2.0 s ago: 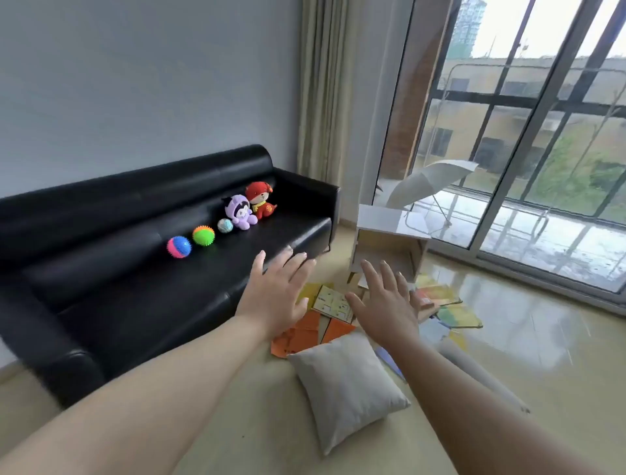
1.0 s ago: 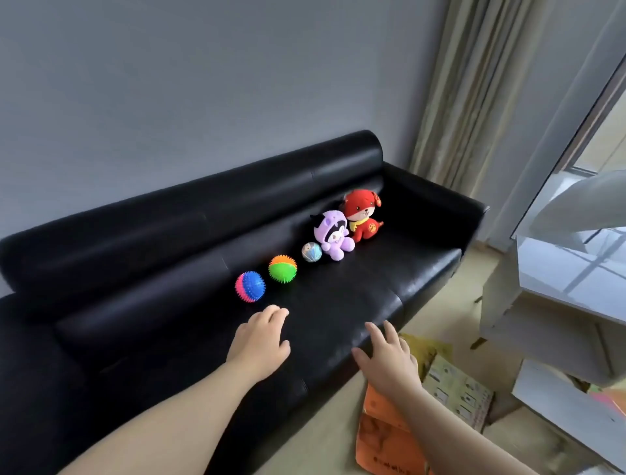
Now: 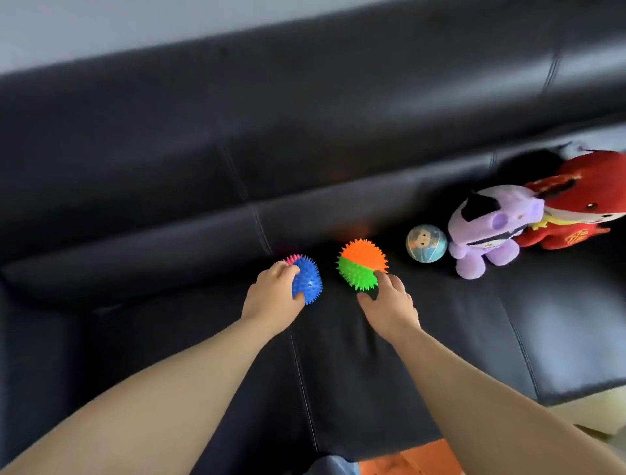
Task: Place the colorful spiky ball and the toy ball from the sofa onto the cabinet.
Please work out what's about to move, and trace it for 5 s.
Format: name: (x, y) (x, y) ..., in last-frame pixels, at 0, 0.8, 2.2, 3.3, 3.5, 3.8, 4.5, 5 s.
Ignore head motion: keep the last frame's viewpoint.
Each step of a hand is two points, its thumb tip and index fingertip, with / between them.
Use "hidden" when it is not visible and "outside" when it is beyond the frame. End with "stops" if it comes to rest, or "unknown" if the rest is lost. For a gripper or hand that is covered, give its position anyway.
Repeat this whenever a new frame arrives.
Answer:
left hand: (299, 287)/(295, 265) (312, 275)/(290, 256) unknown
right hand: (361, 288)/(377, 265) (345, 269)/(376, 251) unknown

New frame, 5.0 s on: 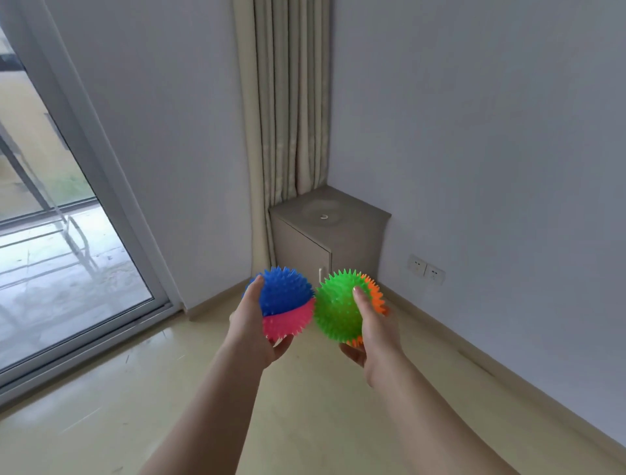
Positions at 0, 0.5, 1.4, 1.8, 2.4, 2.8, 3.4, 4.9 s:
blue and pink spiky ball: (280, 303) (328, 217) (333, 166) (332, 170) (316, 191) (317, 201) (316, 203) hidden
green and orange spiky ball: (349, 307) (371, 213) (359, 164) (356, 169) (338, 192) (337, 198) (335, 200) hidden
left hand: (267, 277)/(267, 298) (321, 197)/(319, 216) (329, 152)/(326, 168) (330, 158)/(325, 173) (317, 182)/(307, 192) (318, 194)/(307, 201) (318, 197)/(305, 201) (257, 131)/(256, 130)
right hand: (353, 283)/(357, 295) (372, 196)/(377, 210) (360, 154)/(366, 164) (355, 161)/(362, 170) (334, 186)/(344, 192) (332, 195)/(341, 196) (332, 197)/(339, 196) (275, 128)/(275, 128)

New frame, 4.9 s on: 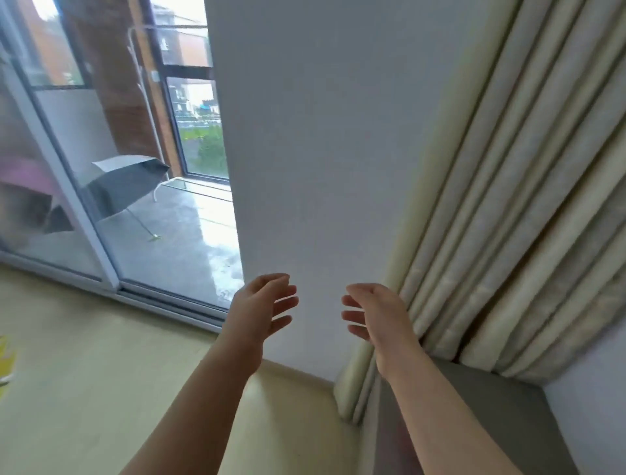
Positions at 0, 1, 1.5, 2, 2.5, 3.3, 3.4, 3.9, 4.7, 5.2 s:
left hand: (283, 280)/(291, 276) outside outside unknown
right hand: (349, 287)/(344, 289) outside outside unknown

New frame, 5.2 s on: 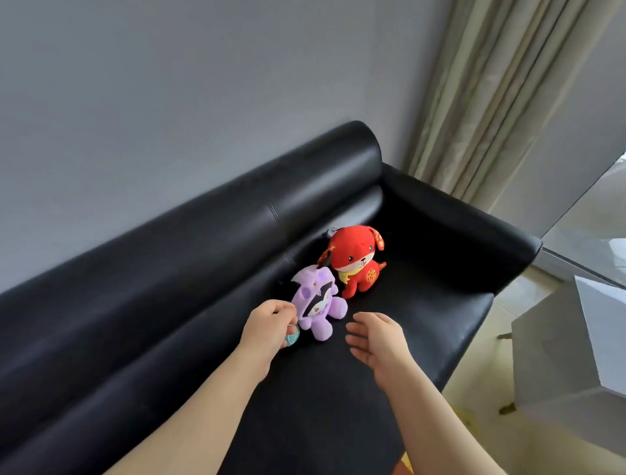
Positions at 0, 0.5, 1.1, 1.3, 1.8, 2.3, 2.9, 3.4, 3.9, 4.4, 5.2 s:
purple plush toy with black ears: (316, 300) (316, 300) (311, 298) (316, 299) (314, 307) (320, 303) (321, 310) outside hidden hidden hidden
red plush dog: (356, 259) (356, 259) (356, 259) (356, 259) (355, 255) (347, 266) (381, 322) outside hidden hidden hidden
left hand: (288, 310)/(297, 309) (295, 272)/(298, 266) (295, 296)/(290, 291) (293, 293)/(294, 294) (298, 282)/(296, 281) (309, 277)/(312, 278) (309, 288)/(319, 287) outside unknown
right hand: (357, 317)/(353, 317) (338, 257)/(334, 265) (330, 260)/(327, 264) (339, 263)/(335, 267) (363, 246)/(372, 239) (367, 248)/(368, 253) (397, 280)/(392, 284) outside unknown

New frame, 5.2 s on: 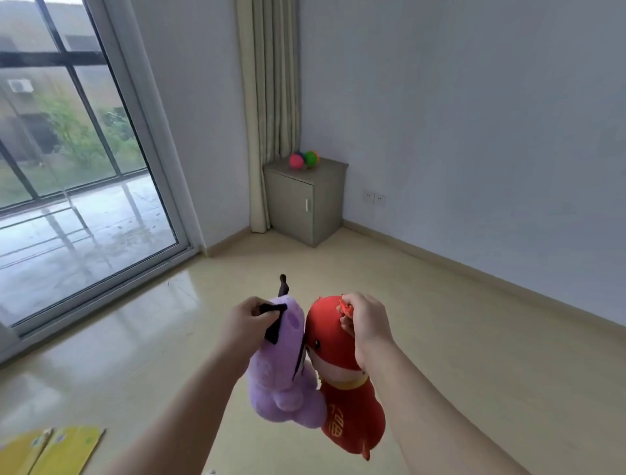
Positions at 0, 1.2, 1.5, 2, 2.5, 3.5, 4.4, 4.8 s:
purple plush toy with black ears: (282, 360) (304, 184) (304, 161) (302, 126) (304, 123) (303, 143) stops
red plush dog: (343, 372) (337, 182) (335, 159) (326, 129) (325, 126) (327, 151) (321, 152) (321, 152)
left hand: (277, 312)/(277, 313) (304, 148)/(304, 149) (301, 131)/(303, 132) (298, 103)/(300, 102) (300, 102)/(301, 102) (299, 120)/(300, 122) stops
right hand: (342, 299)/(339, 304) (339, 144)/(338, 145) (335, 127)/(333, 127) (330, 102)/(329, 102) (329, 102)/(328, 101) (326, 126)/(330, 127) (321, 132)/(322, 127) (321, 128)/(322, 125)

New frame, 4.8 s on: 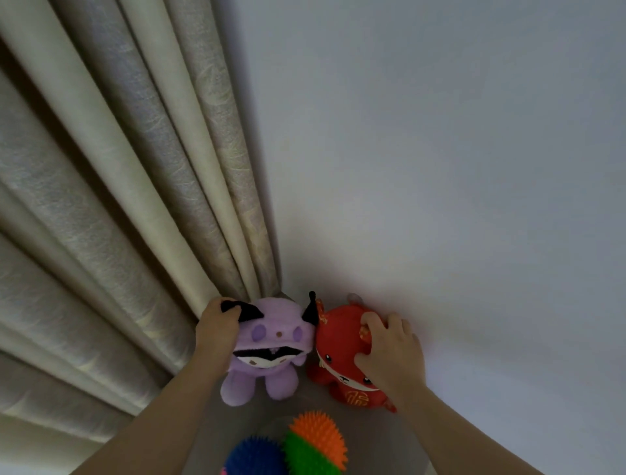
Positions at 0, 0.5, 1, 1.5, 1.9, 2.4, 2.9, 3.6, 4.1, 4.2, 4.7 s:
purple plush toy with black ears: (269, 346) (279, 334) (290, 336) (295, 320) (287, 319) (284, 321) (284, 321) hidden hidden hidden hidden
red plush dog: (347, 354) (341, 355) (353, 357) (352, 356) (349, 353) (351, 340) (351, 340) hidden hidden hidden hidden
left hand: (241, 305)/(242, 305) (292, 336)/(276, 285) (283, 315)/(294, 294) (284, 316)/(279, 277) (281, 315)/(281, 302) (221, 442)/(217, 425) unknown
right hand: (355, 344)/(359, 310) (333, 365)/(359, 309) (357, 359)/(368, 306) (351, 357)/(370, 306) (323, 338)/(334, 299) (265, 437)/(264, 452) outside unknown

